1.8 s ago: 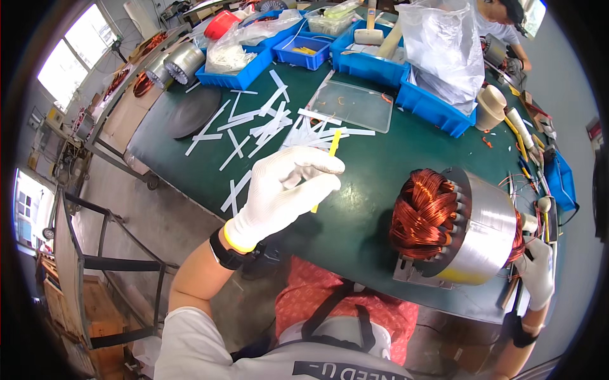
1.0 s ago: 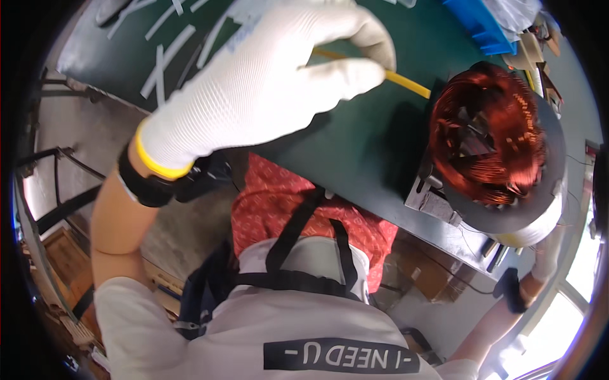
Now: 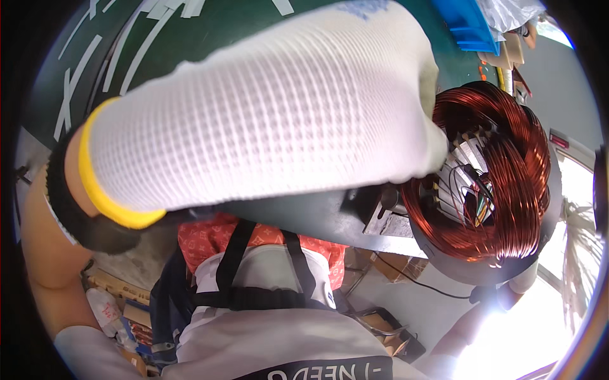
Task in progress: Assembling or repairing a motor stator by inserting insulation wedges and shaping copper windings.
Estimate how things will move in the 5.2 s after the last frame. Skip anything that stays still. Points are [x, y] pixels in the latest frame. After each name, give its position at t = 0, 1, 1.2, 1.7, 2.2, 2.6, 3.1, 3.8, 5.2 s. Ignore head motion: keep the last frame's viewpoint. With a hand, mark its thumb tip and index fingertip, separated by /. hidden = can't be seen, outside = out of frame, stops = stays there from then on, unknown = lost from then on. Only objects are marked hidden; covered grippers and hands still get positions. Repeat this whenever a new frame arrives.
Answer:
stator with copper windings: [485, 180] [485, 180] [485, 180] [485, 180] [485, 180] [485, 180] [485, 180] [407, 120] [486, 175]
metal stator cradle: [390, 214] [390, 214] [390, 214] [390, 214] [390, 214] [390, 214] [390, 214] [376, 199] [411, 150]
flat yellow wedge tool: [321, 106] [447, 136] hidden hidden hidden hidden hidden hidden [428, 108]
black-handled metal tool: hidden hidden hidden [496, 205] [491, 200] [476, 209] [461, 229] hidden hidden
left hand: [394, 186]/[398, 140] [405, 123]/[378, 101] [424, 118]/[408, 94] [389, 107]/[375, 99] unknown
right hand: [521, 231]/[524, 217] [515, 233]/[519, 220] [512, 234]/[508, 228] [494, 213]/[491, 212] [495, 214]/[489, 204] [483, 226]/[476, 214] [474, 245]/[454, 237] [443, 171]/[441, 163] [539, 240]/[541, 176]

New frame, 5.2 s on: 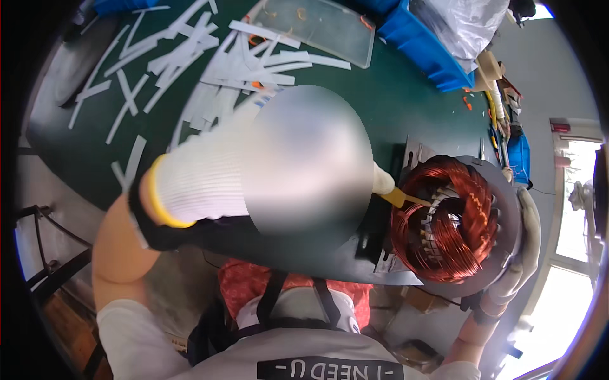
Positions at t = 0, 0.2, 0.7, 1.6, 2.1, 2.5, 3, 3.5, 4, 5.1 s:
stator with copper windings: [457, 223] [455, 232] [457, 236] [457, 233] [459, 236] [458, 237] [457, 237] [470, 217] [462, 201] [458, 235]
flat yellow wedge tool: [392, 196] [377, 201] [398, 204] [389, 199] [396, 200] [382, 196] [383, 198] hidden hidden [289, 176]
left hand: [347, 186]/[374, 181] [341, 190]/[374, 186] [339, 201]/[380, 210] [339, 192]/[371, 188] [360, 210]/[369, 197] [360, 214]/[357, 195] [344, 219]/[354, 205] [397, 212]/[393, 203] [406, 195]/[408, 187] [354, 238]/[361, 203]
right hand: [519, 260]/[522, 197] [514, 236]/[528, 202] [505, 233]/[531, 203] [506, 228]/[528, 203] [499, 231]/[530, 206] [503, 232]/[530, 206] [501, 231]/[523, 202] [527, 246]/[531, 198] [523, 225]/[524, 187] [499, 243]/[510, 223]

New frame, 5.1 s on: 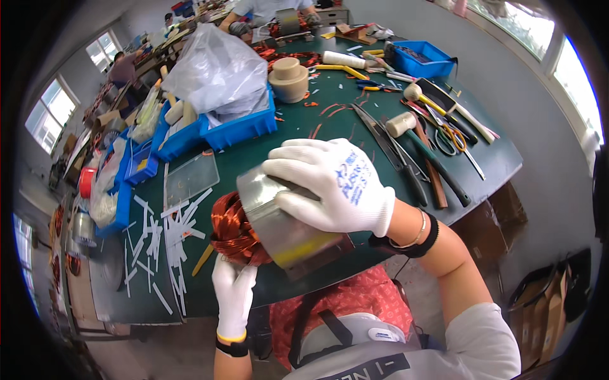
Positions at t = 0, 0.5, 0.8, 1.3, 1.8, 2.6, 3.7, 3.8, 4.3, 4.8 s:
stator with copper windings: [278, 217] [276, 209] [281, 208] [286, 204] [278, 211] [278, 206] [318, 184] stops
orange-handled scissors: [455, 141] [455, 141] [455, 141] [455, 141] [455, 141] [442, 130] [355, 280] [352, 280] [351, 277] [361, 289]
small orange scrap: hidden hidden hidden hidden hidden hidden [311, 231] [313, 231] [309, 231] [312, 250]
left hand: [252, 266]/[244, 246] [254, 259]/[241, 241] [256, 257]/[244, 239] [249, 257]/[238, 227] [253, 259]/[246, 234] [260, 262]/[279, 258] [311, 260]/[302, 233] [311, 260]/[304, 235] [311, 262]/[307, 237] [303, 256]/[295, 241]
right hand: [283, 195]/[279, 173] [290, 177]/[275, 158] [299, 169]/[278, 150] [312, 157]/[287, 140] [288, 180]/[278, 162] [446, 145]/[450, 141] [350, 277]/[363, 313] [347, 270]/[358, 314] [341, 279]/[348, 312] [344, 319]/[354, 296]

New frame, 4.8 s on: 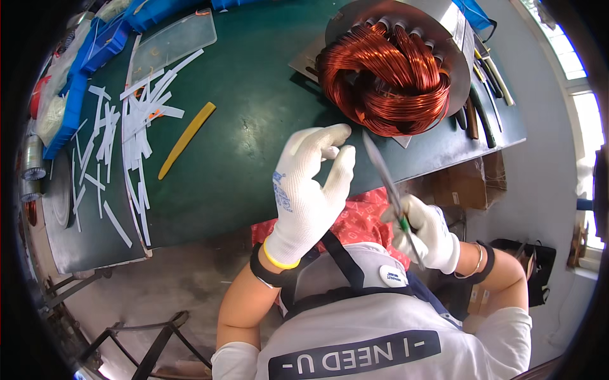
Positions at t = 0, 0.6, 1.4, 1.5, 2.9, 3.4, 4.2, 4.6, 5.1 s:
stator with copper windings: [397, 65] [397, 65] [397, 65] [397, 65] [397, 65] [397, 65] [399, 35] [410, 35] [410, 35]
metal stator cradle: [309, 65] [309, 65] [309, 65] [309, 65] [309, 65] [309, 65] [318, 54] [330, 54] [330, 54]
flat yellow wedge tool: [187, 140] [187, 140] [187, 140] [187, 140] [187, 140] [187, 140] [187, 140] [187, 140] [198, 127]
orange-handled scissors: [398, 209] [493, 118] [491, 95] stops
small orange scrap: [365, 144] [363, 177] hidden hidden hidden hidden hidden hidden hidden
left hand: [346, 151]/[345, 125] [345, 181]/[344, 175] [163, 155]/[147, 152] [164, 156]/[140, 146] [430, 278]/[426, 206] [224, 132]/[208, 98] [369, 81]/[359, 73] [178, 161]/[160, 154] [177, 154]/[167, 158]
right hand: [385, 247]/[390, 218] [486, 116]/[482, 125] [520, 99]/[507, 87] [512, 114]/[500, 100] [387, 297]/[381, 297] [408, 159]/[429, 147] [418, 107]/[411, 78] [412, 145]/[411, 105] [427, 133]/[432, 88]

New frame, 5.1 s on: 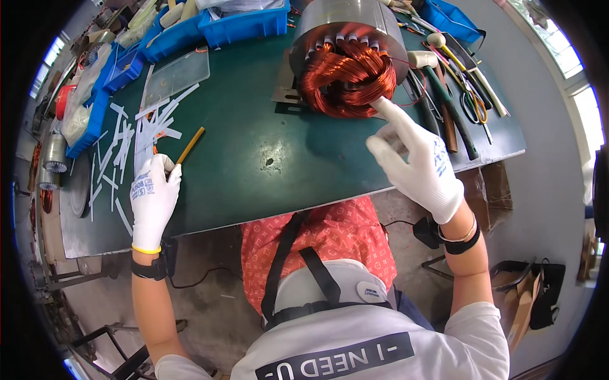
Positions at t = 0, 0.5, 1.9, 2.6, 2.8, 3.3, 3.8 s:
flat yellow wedge tool: [188, 148] [222, 86] [218, 72] stops
brown wooden stick: [447, 122] [447, 122] [349, 189] [336, 169] [312, 194] [292, 204] [103, 228]
white mallet with green handle: [442, 93] [442, 93] hidden [385, 187] [497, 184] [441, 195] [410, 60]
left hand: [176, 169]/[167, 171] [215, 100]/[205, 99] [307, 218]/[339, 244] [298, 212]/[324, 230] [283, 229]/[313, 251] [258, 269]/[275, 243] [123, 270]/[108, 186]
right hand: [372, 145]/[375, 102] [445, 122]/[456, 116] unknown

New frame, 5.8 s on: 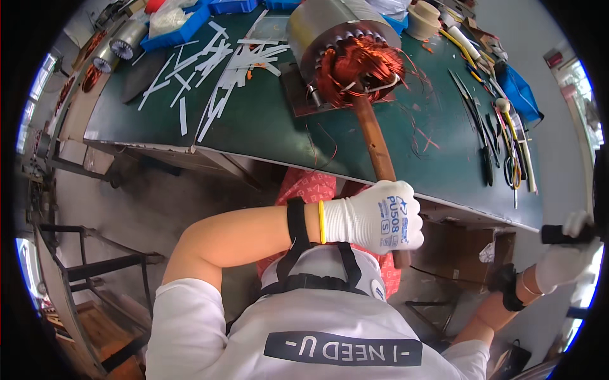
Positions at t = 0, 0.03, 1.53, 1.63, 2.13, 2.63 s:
brown wooden stick: [383, 171] [388, 171] [384, 181] [376, 187] [487, 187] hidden
white mallet with green handle: [576, 234] [578, 237] [440, 154] [412, 160] [494, 124] [494, 120]
left hand: [396, 241]/[395, 236] [395, 243]/[395, 237] [406, 246]/[407, 239] [402, 263]/[402, 256] [444, 295]/[473, 266] [309, 338]/[309, 278]
right hand: [585, 232]/[581, 207] [589, 245]/[589, 216] [468, 213]/[454, 199] [437, 212]/[433, 197] [488, 176]/[492, 161] [504, 147]/[505, 141]

